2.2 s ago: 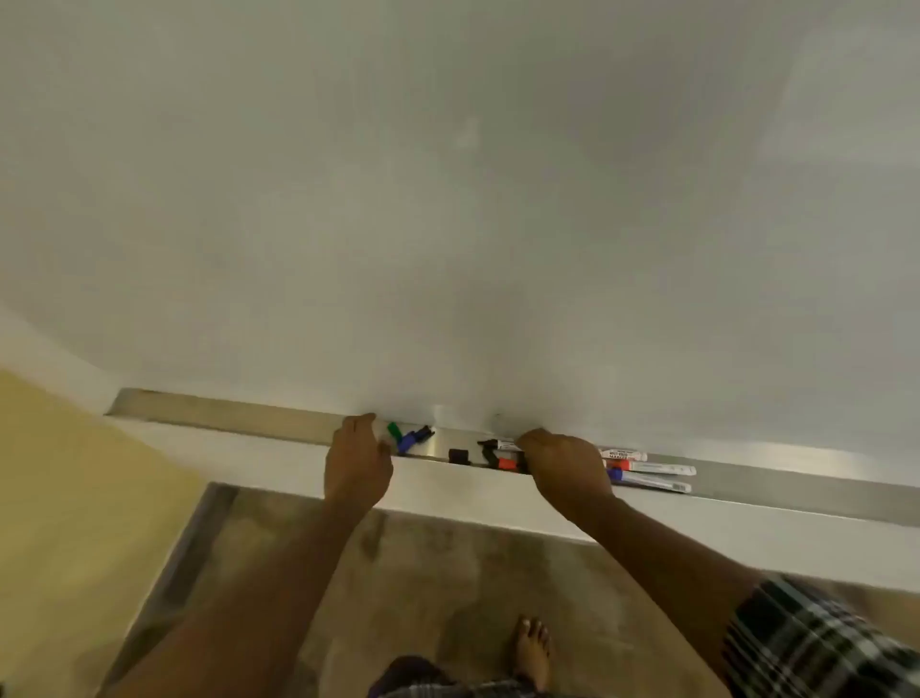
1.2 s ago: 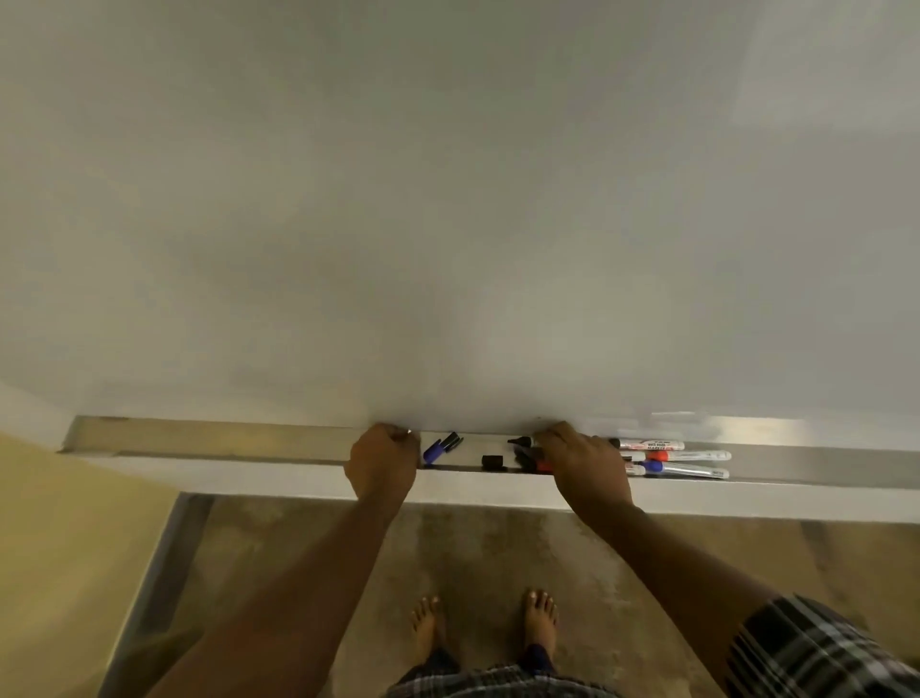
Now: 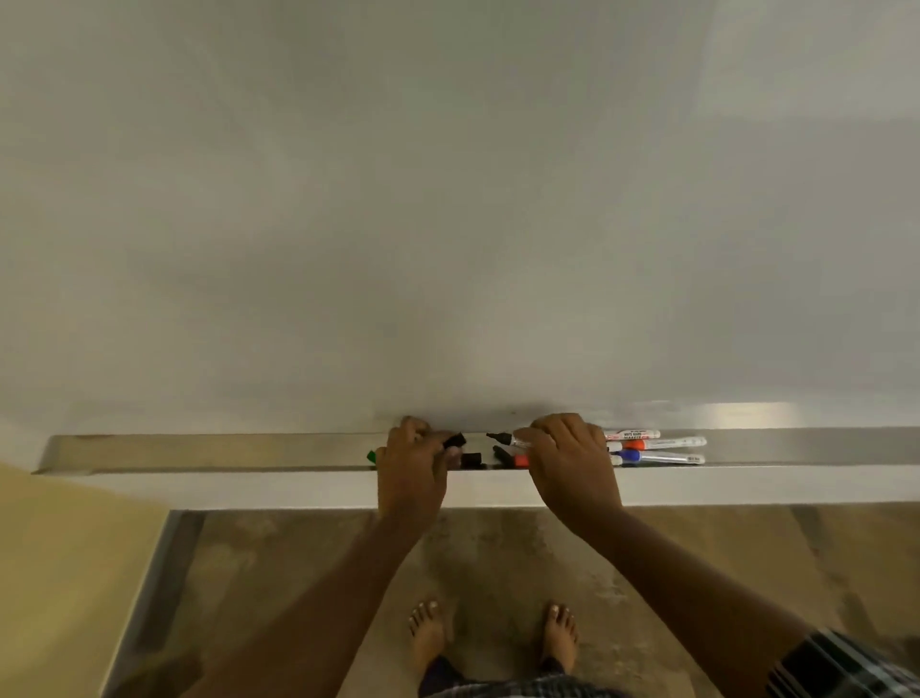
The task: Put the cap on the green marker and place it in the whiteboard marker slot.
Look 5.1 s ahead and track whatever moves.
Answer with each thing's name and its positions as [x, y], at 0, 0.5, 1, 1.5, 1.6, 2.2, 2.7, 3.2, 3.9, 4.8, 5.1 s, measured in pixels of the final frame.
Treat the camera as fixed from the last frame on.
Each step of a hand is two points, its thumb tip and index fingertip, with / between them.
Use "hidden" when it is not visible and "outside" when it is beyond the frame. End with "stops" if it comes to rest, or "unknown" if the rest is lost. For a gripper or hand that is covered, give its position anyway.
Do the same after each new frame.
green marker: hidden hidden hidden hidden hidden [571, 448] [571, 448] [571, 448] [566, 448] [561, 453] [554, 456]
green marker cap: [372, 456] [372, 456] [372, 456] [372, 456] [373, 457] [378, 463] [395, 460] [460, 472] [456, 477] [498, 463] [507, 460]
black marker: [517, 439] [532, 440] [542, 453] [522, 438] [519, 438] stops
black marker cap: [454, 442] [495, 444] [514, 455] [496, 436] [493, 438] [481, 447] stops
left hand: [453, 448]/[448, 436] [486, 446]/[491, 435] [505, 455]/[515, 450] [436, 456]/[432, 436] [408, 466]/[405, 450] [372, 476]/[379, 455] [387, 471]/[395, 457] [458, 478]/[460, 459] [457, 485]/[459, 465] [496, 465]/[501, 446] [506, 464]/[513, 447]
right hand: [530, 458]/[522, 433] [549, 461]/[531, 433] [556, 455]/[548, 443] [551, 466]/[529, 435] [549, 464]/[531, 436] [568, 465]/[568, 452] [642, 467]/[637, 449] [653, 462]/[653, 454] [616, 464]/[601, 449] [592, 467]/[588, 448] [586, 467]/[585, 454]

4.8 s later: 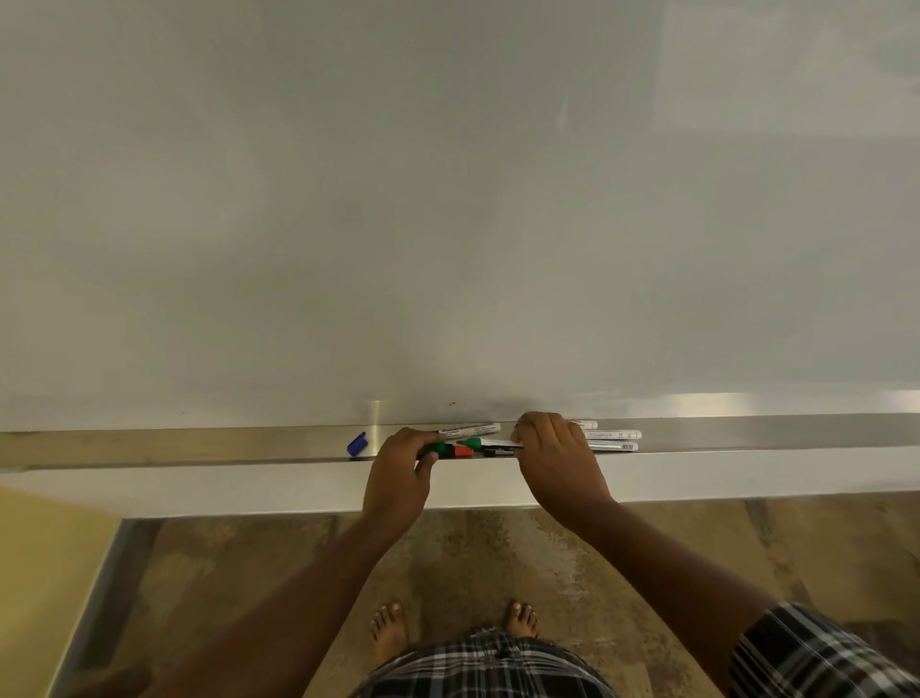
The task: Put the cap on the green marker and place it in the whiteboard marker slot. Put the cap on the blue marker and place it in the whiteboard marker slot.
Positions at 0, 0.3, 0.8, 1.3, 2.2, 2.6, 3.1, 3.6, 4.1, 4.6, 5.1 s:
green marker: [503, 443] [496, 446] [488, 446] [486, 451] [459, 427] [439, 428] stops
green marker cap: [437, 450] [445, 447] [444, 447] [457, 451] [434, 426] [406, 428] stops
blue marker: [612, 446] [612, 446] [612, 446] [612, 446] [612, 446] [612, 446] [612, 446] [566, 443] [589, 448] [599, 447] [557, 450]
blue marker cap: [356, 445] [356, 445] [356, 445] [356, 445] [361, 443] [358, 448] [373, 445] [405, 453] [440, 455] [459, 451] [475, 451]
left hand: [434, 452]/[441, 434] [444, 451]/[452, 435] [439, 449]/[446, 430] [442, 450]/[449, 437] [366, 451]/[362, 435] [355, 450]/[363, 440] [381, 450]/[381, 441] [414, 456]/[411, 445] [451, 459]/[447, 450] [471, 455]/[468, 445] [481, 458]/[482, 440]
right hand: [528, 454]/[524, 436] [522, 454]/[521, 441] [509, 461]/[506, 444] [506, 449]/[498, 442] [483, 451]/[474, 421] [467, 450]/[468, 435] [528, 447]/[524, 432] [589, 454]/[581, 441] [583, 451]/[588, 438] [596, 455]/[583, 441] [547, 462]/[533, 440]

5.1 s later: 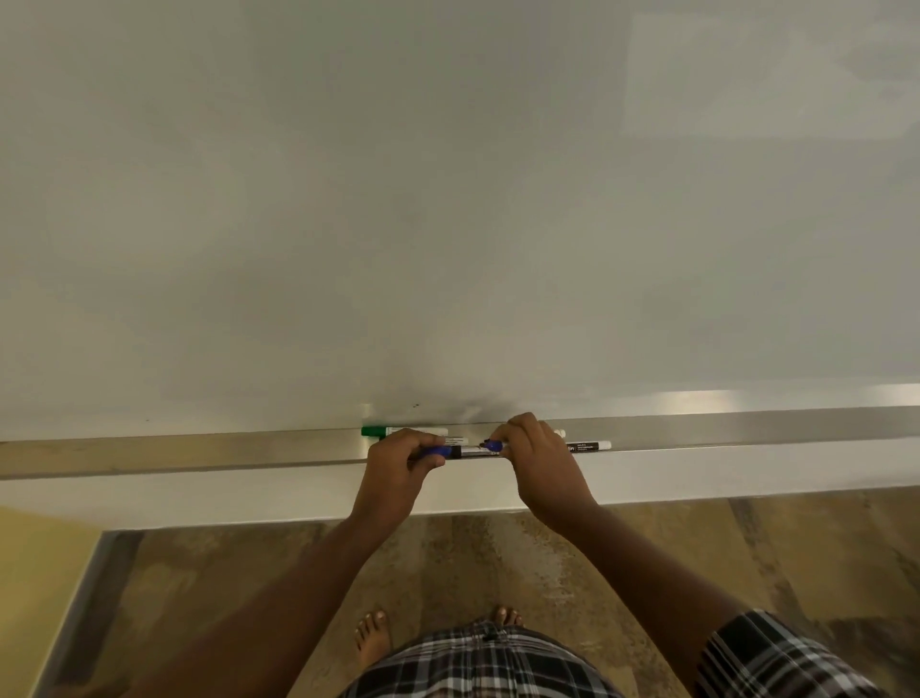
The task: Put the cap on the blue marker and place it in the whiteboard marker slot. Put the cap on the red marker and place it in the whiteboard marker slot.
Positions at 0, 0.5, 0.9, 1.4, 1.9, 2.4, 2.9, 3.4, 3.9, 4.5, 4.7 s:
blue marker: [499, 446] [467, 452] [465, 453] [454, 450] [502, 426] [494, 427] stops
blue marker cap: [437, 452] [445, 453] [443, 452] [429, 450] [473, 426] stops
black marker: [477, 452] [477, 452] [477, 452] [477, 452] [477, 452] [479, 452] [480, 453] [453, 443] [449, 446] [442, 448] [434, 449]
black marker cap: [386, 454] [386, 454] [386, 454] [386, 454] [386, 454] [376, 455] [380, 452] [394, 444] [402, 448] stops
left hand: [442, 459]/[444, 441] [447, 463]/[450, 440] [441, 456]/[448, 439] [435, 455]/[441, 436] [371, 450]/[372, 436] [375, 453]/[373, 441] [367, 455]/[369, 445] [380, 448]/[385, 439] [386, 448]/[393, 439] [396, 449]/[407, 441] [391, 449]/[403, 439]
right hand: [510, 462]/[496, 440] [473, 460]/[466, 443] [469, 446]/[486, 456] [457, 441]/[469, 449] [522, 438]/[525, 422] [494, 458]/[494, 442] [485, 459]/[485, 444] [464, 445]/[461, 440] [453, 449]/[454, 439] [440, 447]/[439, 439] [434, 445]/[433, 445]

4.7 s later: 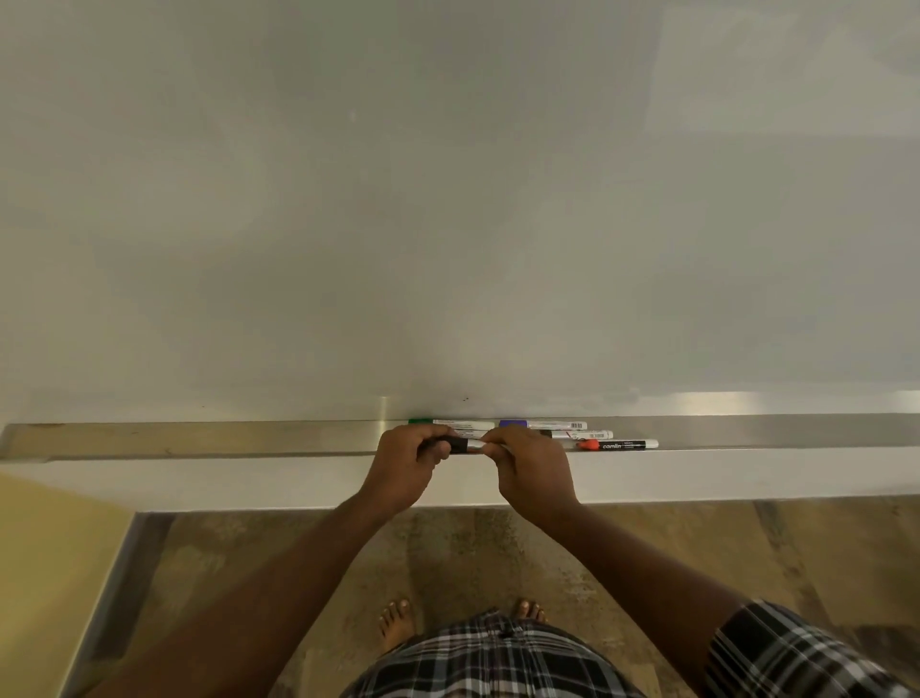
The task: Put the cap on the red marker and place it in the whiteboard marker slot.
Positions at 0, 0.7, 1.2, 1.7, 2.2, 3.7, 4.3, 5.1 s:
red marker: [618, 445] [618, 445] [618, 445] [601, 446] [609, 446] [495, 433] [470, 435] [384, 437]
red marker cap: [475, 448] [475, 448] [475, 448] [475, 448] hidden [443, 431] [439, 430] [348, 433]
black marker: [482, 445] [393, 421] [378, 428] [381, 446] [366, 448] stops
black marker cap: [454, 445] [355, 427] [340, 427] [341, 437] [343, 447] stops
left hand: [445, 443]/[456, 433] [346, 421]/[353, 435] [347, 430]/[328, 427] [368, 441]/[362, 433] [484, 458]/[490, 441] [438, 435]/[439, 422] [429, 426]/[433, 419] [331, 448]/[334, 436]
right hand: [488, 441]/[486, 440] [450, 435]/[441, 421] [521, 453]/[516, 447] [606, 452]/[619, 431] [615, 451]/[613, 438] [500, 438]/[491, 422] [462, 432]/[459, 428] [396, 442]/[388, 432]

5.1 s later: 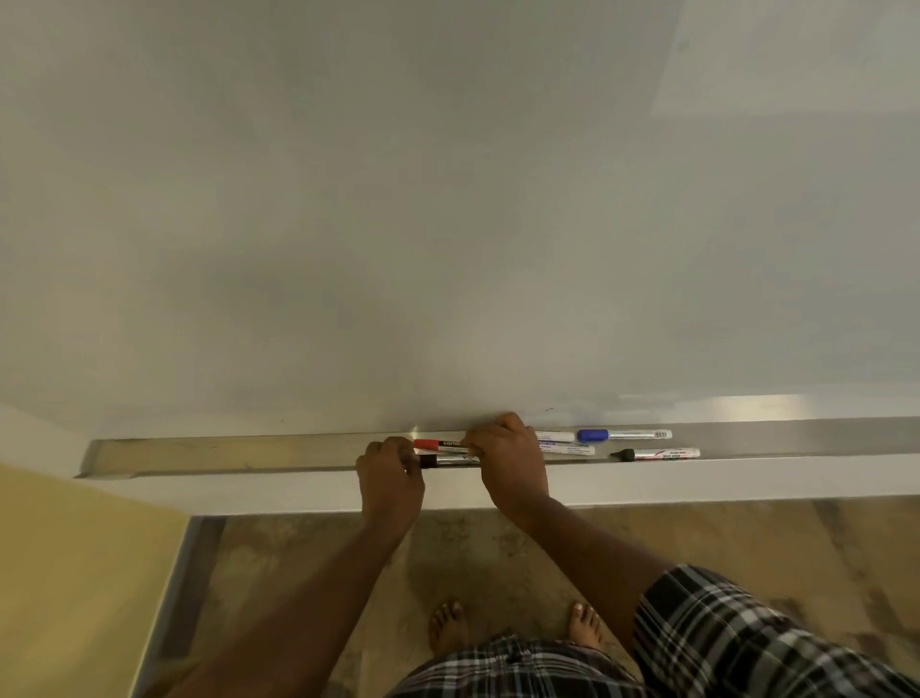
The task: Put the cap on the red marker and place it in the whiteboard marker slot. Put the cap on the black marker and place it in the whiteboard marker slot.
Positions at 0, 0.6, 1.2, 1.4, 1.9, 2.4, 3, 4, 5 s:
black marker: [655, 455] [647, 456] [659, 455] [659, 455] [662, 457] [621, 448] [602, 450] [602, 449] [598, 458]
black marker cap: [533, 459] [533, 459] [537, 458] [540, 457] [550, 456] [558, 455] [567, 455] [564, 439] [587, 459]
left hand: [411, 461]/[414, 448] [506, 459]/[505, 449] [532, 465]/[528, 451] [546, 455]/[529, 454] [544, 453]/[545, 448] [541, 456]/[552, 445] [559, 462]/[563, 443] [563, 434]/[571, 430] [564, 447]/[577, 451]
right hand: [477, 454]/[468, 443] [662, 458]/[662, 448] [670, 466]/[668, 448] [668, 466]/[667, 448] [669, 461]/[667, 450] [635, 455]/[629, 441] [614, 449]/[607, 439] [593, 443]/[593, 455] [595, 464]/[587, 459]

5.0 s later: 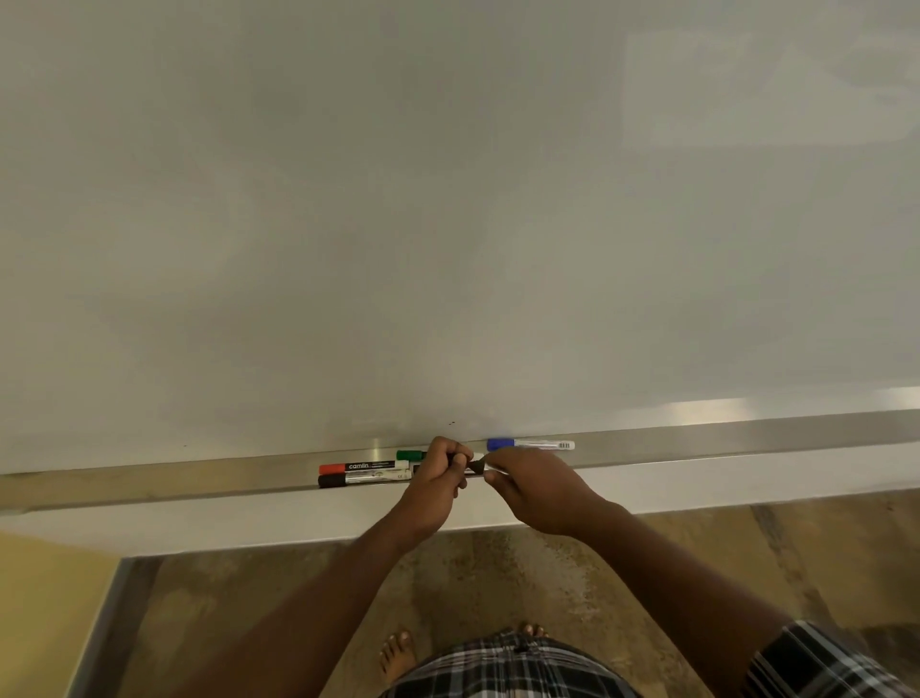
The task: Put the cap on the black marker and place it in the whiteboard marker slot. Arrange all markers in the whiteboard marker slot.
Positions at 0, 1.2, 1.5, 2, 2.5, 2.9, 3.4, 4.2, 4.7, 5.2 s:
green marker: [417, 455] [417, 455] [417, 455] [417, 455] [417, 455] [417, 455] [417, 455] [452, 457] stops
red marker: [362, 466] [362, 466] [362, 466] [370, 466] [392, 464] [367, 466] [352, 466] [351, 467] [351, 467] [360, 464]
red marker cap: [332, 469] [332, 469] [335, 469] [340, 468] [346, 467] [351, 467] [323, 468] stops
black marker: [362, 476] [362, 476] [362, 476] [375, 476] [405, 474] [366, 477] [352, 476] [350, 478] [350, 478] [366, 476]
black marker: [486, 465] [496, 455] [535, 460] [527, 466] [540, 464] [550, 462] [556, 462] [541, 464] stops
black marker cap: [473, 466] [475, 445] [510, 460] [504, 468] [516, 465] [506, 467] [510, 466] stops
left hand: [459, 457]/[470, 460] [458, 439]/[473, 438] [377, 477]/[368, 460] [343, 474]/[336, 464] [381, 476]/[375, 453] [423, 480]/[426, 451] [390, 473]/[399, 447] [423, 466]/[432, 453] [421, 468]/[428, 451] [329, 469]/[317, 459]
right hand: [485, 472]/[483, 468] [492, 457]/[491, 452] [550, 463]/[532, 447] [546, 459]/[553, 440] [570, 467]/[556, 443] [514, 471]/[503, 455] [505, 476]/[480, 461] [570, 465]/[551, 448] [565, 459]/[545, 448] [577, 453]/[572, 446]

